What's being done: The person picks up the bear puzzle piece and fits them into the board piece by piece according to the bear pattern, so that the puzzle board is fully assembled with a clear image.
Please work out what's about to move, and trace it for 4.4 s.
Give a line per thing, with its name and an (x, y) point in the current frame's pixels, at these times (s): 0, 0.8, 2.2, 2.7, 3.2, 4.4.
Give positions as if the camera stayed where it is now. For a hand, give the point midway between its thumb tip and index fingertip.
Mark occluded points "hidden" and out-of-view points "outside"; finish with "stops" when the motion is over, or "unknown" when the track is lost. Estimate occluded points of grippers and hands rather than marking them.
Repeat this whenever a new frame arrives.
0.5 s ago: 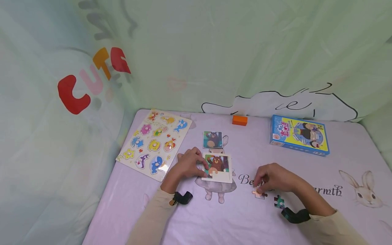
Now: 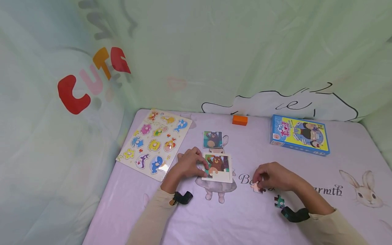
orange and brown puzzle piece: (257, 186) (257, 186) (228, 175) (219, 174) stops
left hand: (217, 172) (217, 172) (217, 172) (216, 172) (217, 172) (224, 168)
right hand: (263, 184) (263, 184) (236, 173) (230, 171) stops

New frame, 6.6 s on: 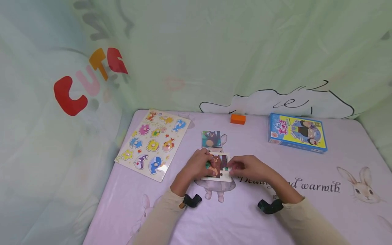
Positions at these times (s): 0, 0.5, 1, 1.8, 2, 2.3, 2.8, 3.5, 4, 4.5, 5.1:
teal puzzle piece: hidden (278, 200) (278, 200) (273, 184) (273, 183) (273, 182) (272, 181) (253, 177) (237, 173) (227, 172) (226, 173)
right hand: (238, 170) (268, 175) (282, 186) (280, 183) (280, 182) (282, 181) (282, 180) (259, 171) (245, 168) (237, 168) (235, 169)

